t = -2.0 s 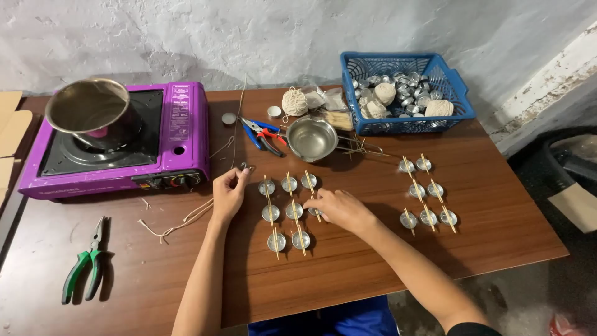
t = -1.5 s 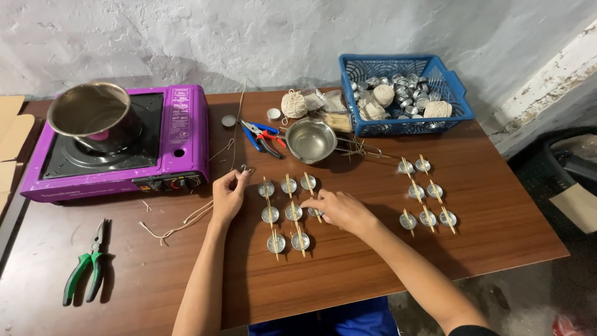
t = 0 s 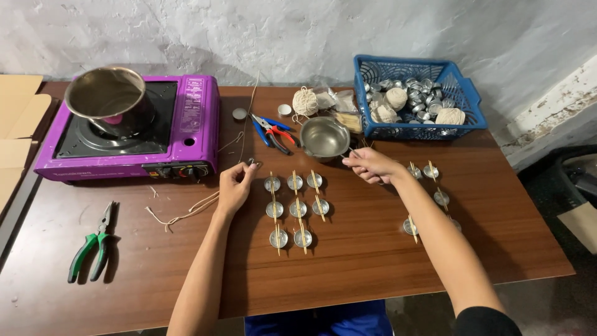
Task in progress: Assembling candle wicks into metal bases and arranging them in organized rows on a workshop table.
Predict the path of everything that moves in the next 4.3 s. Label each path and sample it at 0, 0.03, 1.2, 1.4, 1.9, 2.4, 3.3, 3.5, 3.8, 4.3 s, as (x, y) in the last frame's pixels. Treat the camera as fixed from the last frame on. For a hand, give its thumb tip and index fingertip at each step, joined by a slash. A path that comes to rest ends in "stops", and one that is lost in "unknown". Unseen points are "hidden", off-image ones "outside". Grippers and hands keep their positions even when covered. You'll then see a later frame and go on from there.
small steel pouring pot: (325, 138) (326, 138) (353, 180) (353, 179) (354, 177) (355, 177) (341, 145) (330, 137) (321, 142) (317, 142)
right hand: (345, 161)/(350, 165) (346, 161)/(352, 166) (372, 211)/(379, 217) (372, 211)/(379, 216) (373, 209)/(380, 215) (374, 209)/(380, 215) (364, 181)/(375, 182) (356, 172)/(365, 169) (354, 169)/(358, 165) (347, 157)/(345, 142)

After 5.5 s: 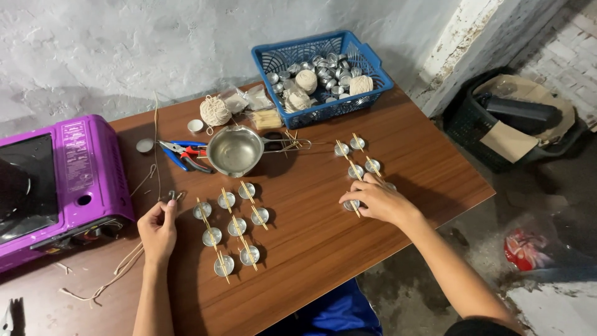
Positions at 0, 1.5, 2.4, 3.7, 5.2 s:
small steel pouring pot: (234, 151) (234, 151) (234, 151) (239, 148) (285, 204)
tealight cup with wick sticks: (353, 203) (273, 240) (268, 244) stops
right hand: (361, 211)/(346, 203) (284, 248)/(270, 240) (291, 250)/(264, 242) (268, 165)/(279, 167) (318, 227)/(329, 229)

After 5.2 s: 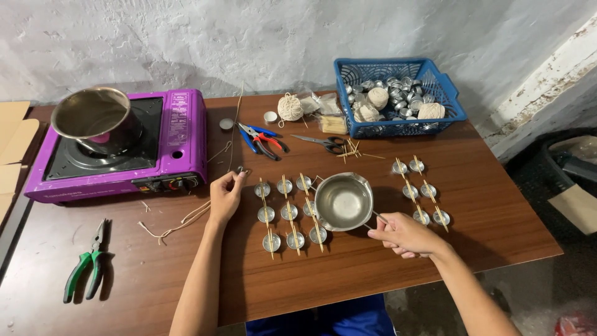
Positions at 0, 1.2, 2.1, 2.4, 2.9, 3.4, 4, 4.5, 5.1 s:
small steel pouring pot: (343, 202) (341, 202) (343, 201) (343, 201) (344, 200) (345, 200) (345, 188) (319, 143) (306, 143)
right hand: (369, 232)/(379, 237) (368, 233)/(378, 238) (368, 231)/(378, 237) (368, 233)/(378, 237) (370, 233)/(379, 238) (370, 233)/(379, 238) (371, 222)/(381, 227) (345, 175)/(357, 176) (334, 168)/(346, 167)

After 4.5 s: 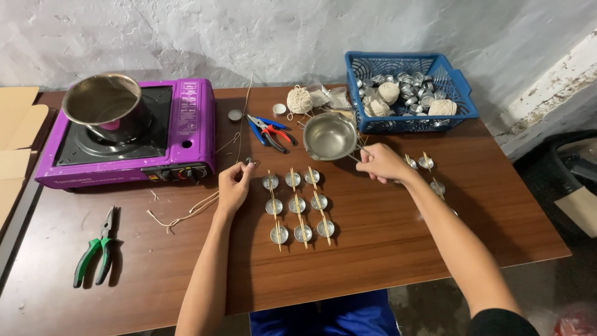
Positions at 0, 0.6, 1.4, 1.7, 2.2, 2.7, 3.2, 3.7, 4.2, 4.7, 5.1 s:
small steel pouring pot: (329, 136) (316, 136) stops
tealight cup with wick sticks: (430, 214) (430, 214) (430, 214) (430, 214) (430, 214) (429, 215) (426, 215) (352, 223) (344, 228) stops
right hand: (354, 169)/(366, 171) (343, 163)/(355, 162) (343, 144)/(342, 128) (347, 147)/(349, 126) (439, 218)/(435, 199) (439, 230)/(426, 213) (431, 229)/(420, 213) (360, 234)/(348, 222) (353, 238)/(343, 226) stops

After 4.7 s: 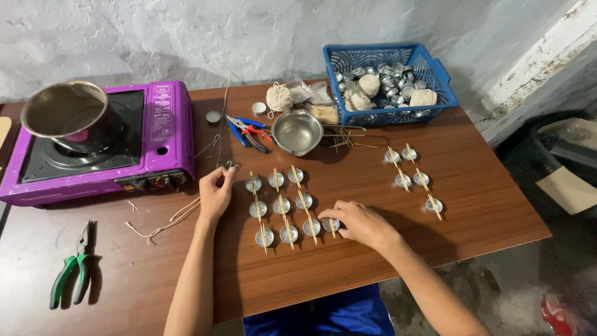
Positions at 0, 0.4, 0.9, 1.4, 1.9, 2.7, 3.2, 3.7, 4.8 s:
small steel pouring pot: (297, 132) (297, 132) (297, 132) (297, 132) (297, 132) (347, 165) (358, 184) stops
right hand: (344, 235)/(326, 220) (342, 232)/(328, 221) (344, 227)/(326, 210) (338, 152)/(338, 127) (324, 151)/(333, 154) (379, 192)/(390, 196) (390, 212)/(398, 217) stops

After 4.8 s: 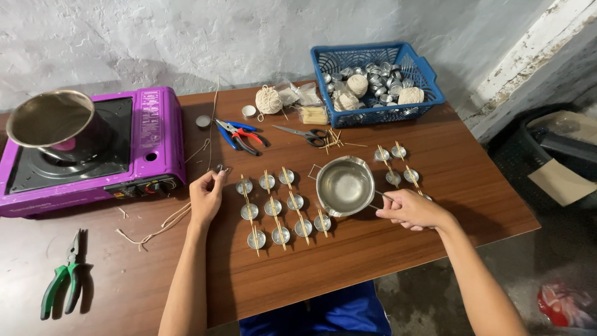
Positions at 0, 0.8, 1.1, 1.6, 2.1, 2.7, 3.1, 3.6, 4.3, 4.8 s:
small steel pouring pot: (345, 186) (343, 181) (322, 157) (285, 135) (278, 138) stops
tealight cup with wick sticks: (393, 177) (393, 177) (393, 177) (393, 177) (393, 177) (393, 177) (393, 177) (393, 178) (392, 178) (355, 186)
right hand: (379, 213)/(388, 217) (375, 210)/(385, 213) (352, 187)/(365, 189) (318, 159)/(330, 156) (311, 154)/(320, 151) (332, 151)/(326, 134) (399, 199)/(401, 179) (386, 186)/(392, 169) (386, 186)/(402, 160) (347, 196)/(362, 166)

